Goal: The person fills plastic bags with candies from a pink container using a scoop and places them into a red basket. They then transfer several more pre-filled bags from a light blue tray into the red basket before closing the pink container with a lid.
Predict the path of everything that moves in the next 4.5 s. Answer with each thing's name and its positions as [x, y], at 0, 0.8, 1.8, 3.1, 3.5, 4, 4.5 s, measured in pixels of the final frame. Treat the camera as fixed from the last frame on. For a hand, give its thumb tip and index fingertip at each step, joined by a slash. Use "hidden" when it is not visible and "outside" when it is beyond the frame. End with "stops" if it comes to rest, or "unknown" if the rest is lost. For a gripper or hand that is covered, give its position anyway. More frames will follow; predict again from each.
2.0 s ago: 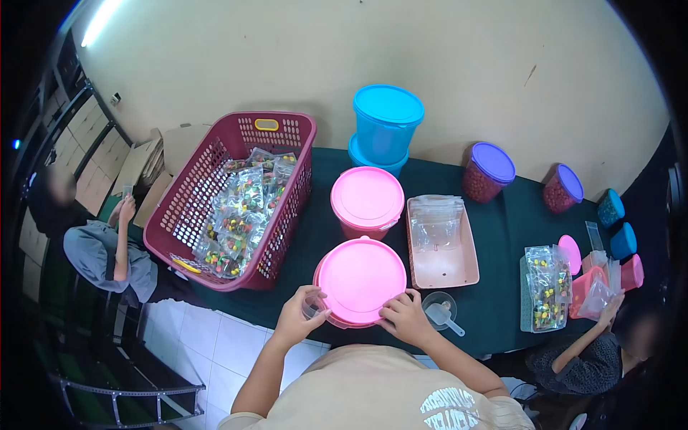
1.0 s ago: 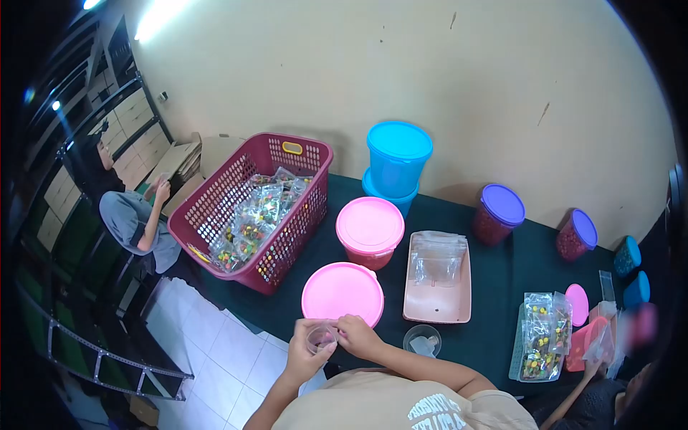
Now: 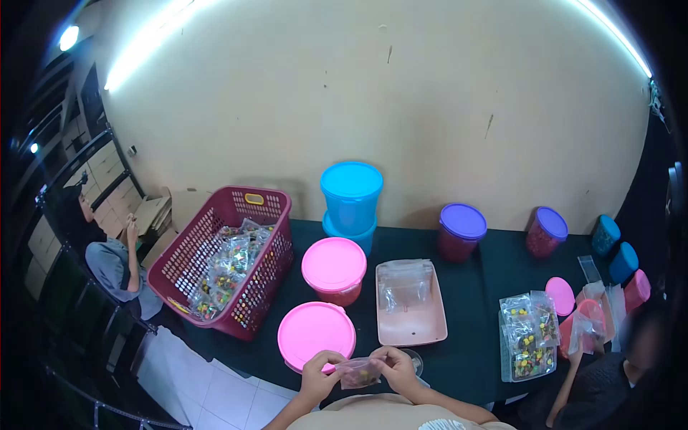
clear zip bag of candies: [359, 372] [350, 385] [357, 380] [357, 374] [338, 377] [222, 319] [205, 237]
left hand: [347, 367]/[343, 361] [345, 377]/[340, 373] [349, 378]/[346, 375] [351, 378]/[354, 373] [325, 382]/[326, 377] [200, 290]/[204, 289] [188, 235]/[203, 241]
right hand: [371, 362]/[371, 360] [355, 379]/[354, 372] [369, 367]/[371, 362] [359, 376]/[361, 373] [352, 377]/[354, 373] [221, 305]/[219, 290] [204, 236]/[205, 238]

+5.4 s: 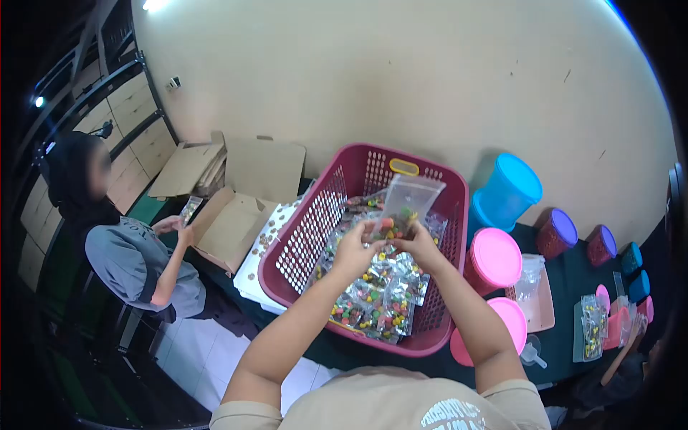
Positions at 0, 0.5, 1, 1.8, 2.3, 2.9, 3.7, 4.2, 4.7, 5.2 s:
clear zip bag of candies: [404, 209] [406, 211] [408, 205] [382, 220] [380, 208] [367, 202] [378, 232] [384, 220] [386, 216] [394, 219]
left hand: [384, 245]/[375, 225] [380, 247]/[377, 233] [379, 243]/[374, 235] [348, 217]/[348, 208] [381, 230]/[364, 200] [370, 224]/[360, 203] [373, 236]/[364, 223] [376, 240]/[366, 227] [381, 242]/[375, 229] [381, 239]/[374, 228]
right hand: [390, 241]/[392, 224] [390, 241]/[391, 227] [389, 241]/[393, 228] [421, 212]/[414, 214] [394, 236]/[389, 235] [395, 228]/[396, 230] [383, 247]/[380, 245] [386, 242]/[380, 233] [389, 234]/[385, 238] [390, 238]/[387, 228]

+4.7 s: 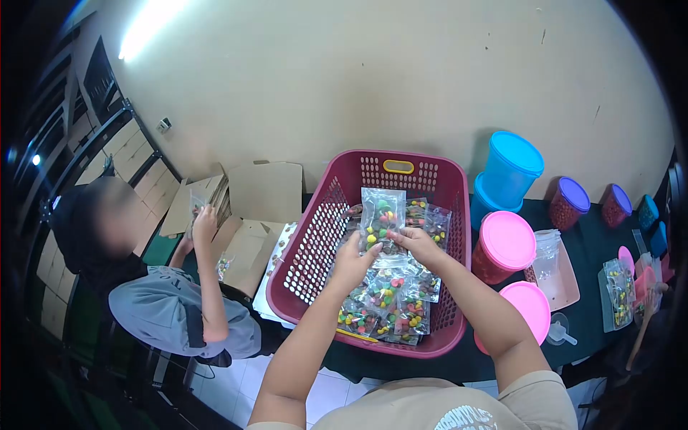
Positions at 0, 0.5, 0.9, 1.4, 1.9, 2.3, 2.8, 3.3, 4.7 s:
clear zip bag of candies: [382, 219] [390, 221] [391, 229] [379, 239] [388, 225] [389, 225] [388, 222] [378, 217] [381, 217]
right hand: [388, 237]/[386, 241] [388, 242]/[385, 232] [389, 245]/[384, 237] [382, 257]/[380, 248] [390, 243]/[387, 235] [391, 242]/[388, 235] [393, 240]/[389, 222] [386, 257]/[397, 206] [392, 235]/[396, 223]

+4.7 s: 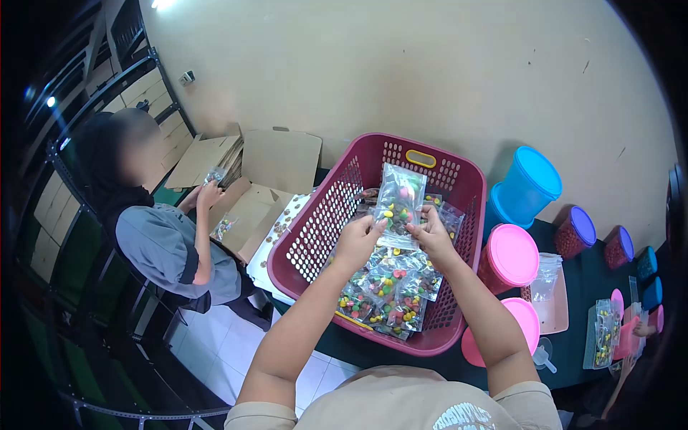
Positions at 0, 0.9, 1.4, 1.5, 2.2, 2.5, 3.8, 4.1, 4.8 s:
clear zip bag of candies: [399, 204] [395, 202] [397, 226] [408, 249] [403, 250] [403, 250] hidden hidden hidden
clear zip bag: hidden hidden hidden hidden hidden hidden [565, 287] [579, 343] [568, 369]
left hand: [384, 223]/[378, 231] [376, 221]/[375, 226] [381, 221]/[374, 223] [380, 222]/[374, 228] [376, 223]/[373, 233] [381, 238]/[378, 240] [525, 382]/[523, 378] [567, 357]/[563, 352] [549, 360]/[553, 357]
right hand: [407, 225]/[413, 213] [401, 231]/[400, 231] [407, 226]/[408, 223] [407, 227]/[409, 224] [427, 221]/[432, 221] [482, 351]/[490, 348] [575, 298]/[570, 293] [594, 344]/[591, 343] [594, 347]/[587, 345]

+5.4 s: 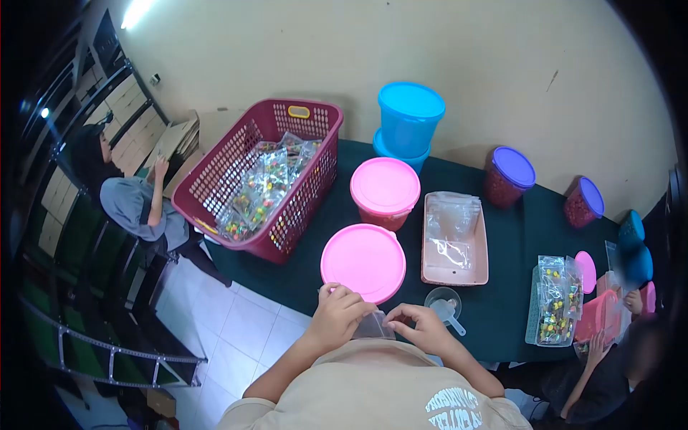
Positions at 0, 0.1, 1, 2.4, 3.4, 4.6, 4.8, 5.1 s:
clear zip bag: [373, 326] [369, 321] [305, 266] [293, 268] [351, 271] [372, 282] [354, 277] [333, 265]
round pink lid: [363, 263] [363, 263] [362, 262] [383, 186] stops
pink candy container: [357, 286] [357, 286] [357, 286] [357, 286] [391, 290] [407, 292] [399, 286] [367, 265]
translucent plastic scoop: [446, 314] [446, 314] [446, 314] [446, 314] [451, 308] [390, 297] [388, 288] [390, 279]
left hand: [363, 315]/[374, 308] [358, 310]/[369, 305] [312, 279]/[316, 252] [300, 280]/[299, 258] [363, 280]/[357, 259] [385, 295]/[379, 270] [369, 285]/[361, 262] [347, 267]/[339, 248]
right hand: [391, 327]/[387, 320] [384, 324]/[382, 319] [334, 298]/[345, 289] [410, 255]/[427, 244] [466, 331]/[468, 327] [414, 309]/[412, 307] [420, 309]/[418, 306] [420, 299]/[418, 295]

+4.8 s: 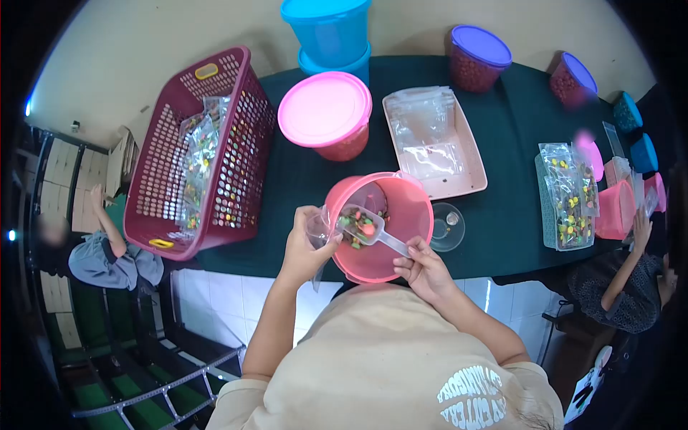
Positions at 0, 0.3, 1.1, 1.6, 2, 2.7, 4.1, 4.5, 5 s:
clear zip bag: [319, 236] [294, 227] [277, 208] [298, 205] [310, 220] [375, 314] [274, 231] [283, 229] [294, 240]
pink candy container: [380, 226] [332, 214] [332, 214] [332, 214] [332, 214] [332, 214] [332, 214] [337, 211] [341, 213]
translucent plastic scoop: [369, 229] [364, 218] [363, 228] [373, 218] [359, 215] [376, 287] [336, 211] [345, 217] [335, 220]
left hand: [340, 240]/[321, 215] [310, 225]/[295, 204] [286, 223]/[279, 190] [295, 219]/[293, 180] [309, 241]/[309, 192] [385, 312]/[407, 265] [288, 217]/[285, 205] [298, 211]/[293, 197] [310, 232]/[301, 213]
right hand: [413, 248]/[411, 244] [410, 237]/[406, 232] [407, 253]/[406, 252] [451, 220]/[448, 217] [439, 196]/[438, 194] [361, 258]/[343, 254] [354, 221]/[351, 211] [364, 234]/[358, 224] [358, 236]/[351, 228]

